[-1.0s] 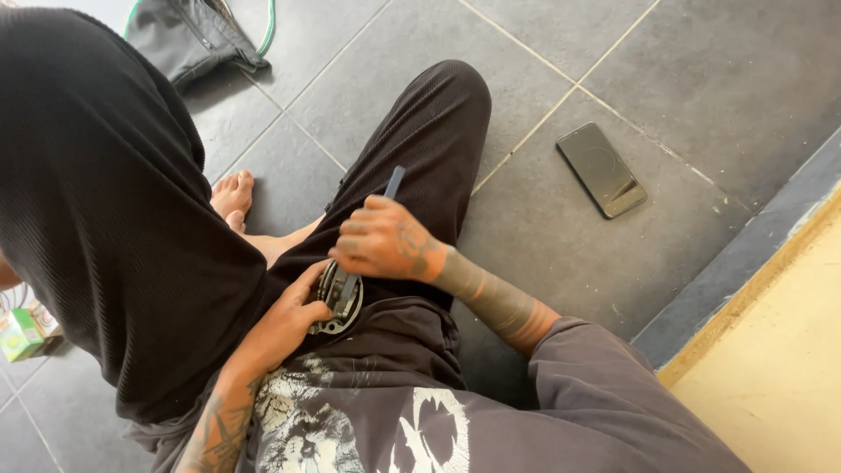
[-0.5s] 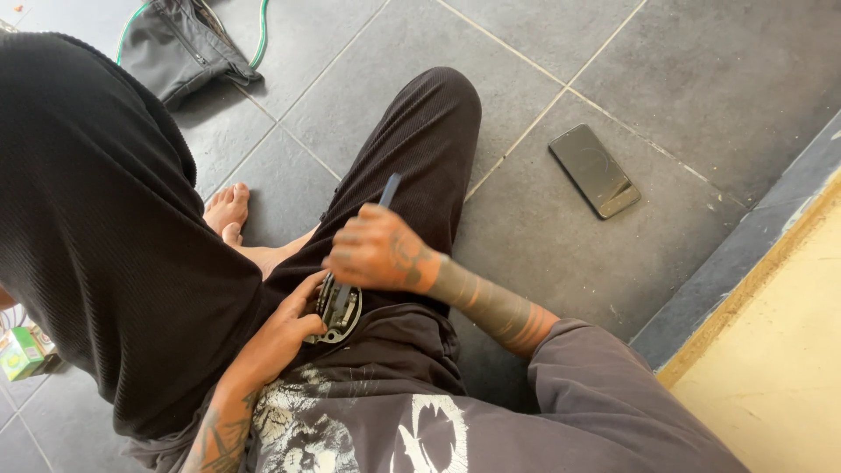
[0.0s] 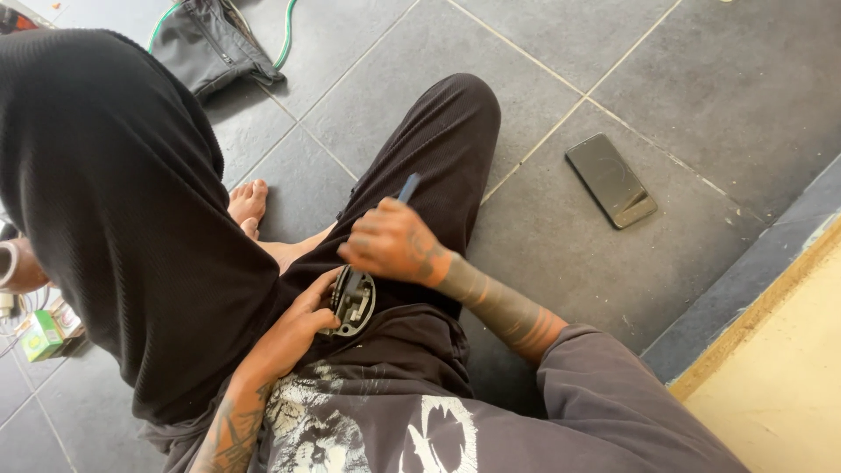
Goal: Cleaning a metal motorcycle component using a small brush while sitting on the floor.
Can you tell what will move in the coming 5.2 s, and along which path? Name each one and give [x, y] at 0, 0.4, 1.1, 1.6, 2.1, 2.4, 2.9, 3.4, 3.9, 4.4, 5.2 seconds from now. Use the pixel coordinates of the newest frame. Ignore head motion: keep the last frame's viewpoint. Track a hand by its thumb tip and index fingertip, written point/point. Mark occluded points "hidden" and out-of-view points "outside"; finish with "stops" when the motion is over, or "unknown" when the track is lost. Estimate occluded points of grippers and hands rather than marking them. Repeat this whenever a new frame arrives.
small blue-handled brush: [382, 226] [389, 227] [380, 241] [393, 222] [377, 244] [378, 251] [391, 223] [378, 241] [381, 232] [388, 225] [377, 245]
right hand: [338, 251]/[367, 257] [342, 237]/[372, 247] [335, 247]/[369, 256] [349, 234]/[375, 243] [339, 259]/[376, 264] [338, 256]/[373, 263] [346, 234]/[378, 243] [337, 254]/[370, 261] [339, 247]/[368, 253] [341, 242]/[374, 250] [340, 260]/[370, 265]

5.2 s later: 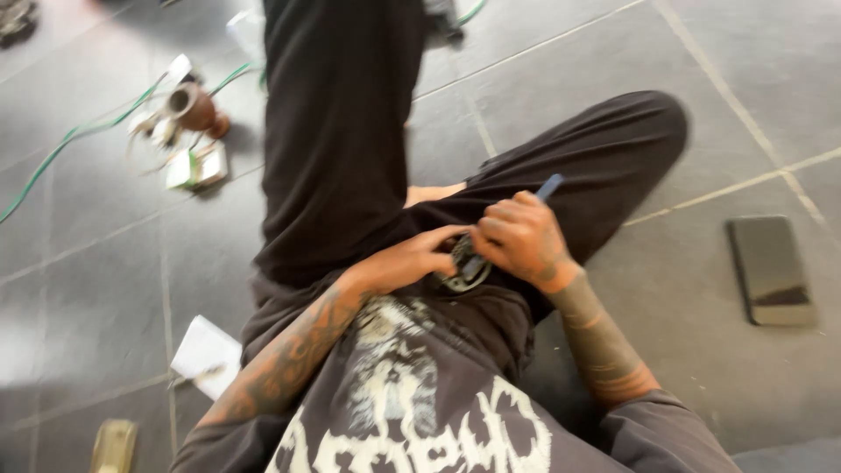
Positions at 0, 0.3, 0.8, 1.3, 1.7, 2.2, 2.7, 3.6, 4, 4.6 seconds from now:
small blue-handled brush: [514, 221] [521, 219] [537, 206] [529, 210] [532, 213] [530, 212] [513, 228] [514, 225] [528, 210] [517, 212]
right hand: [474, 218]/[497, 236] [481, 210]/[511, 235] [493, 199]/[519, 224] [482, 207]/[507, 231] [486, 211]/[507, 232] [481, 212]/[504, 232] [475, 218]/[498, 238] [476, 213]/[497, 233] [482, 203]/[504, 224] [475, 207]/[499, 228]

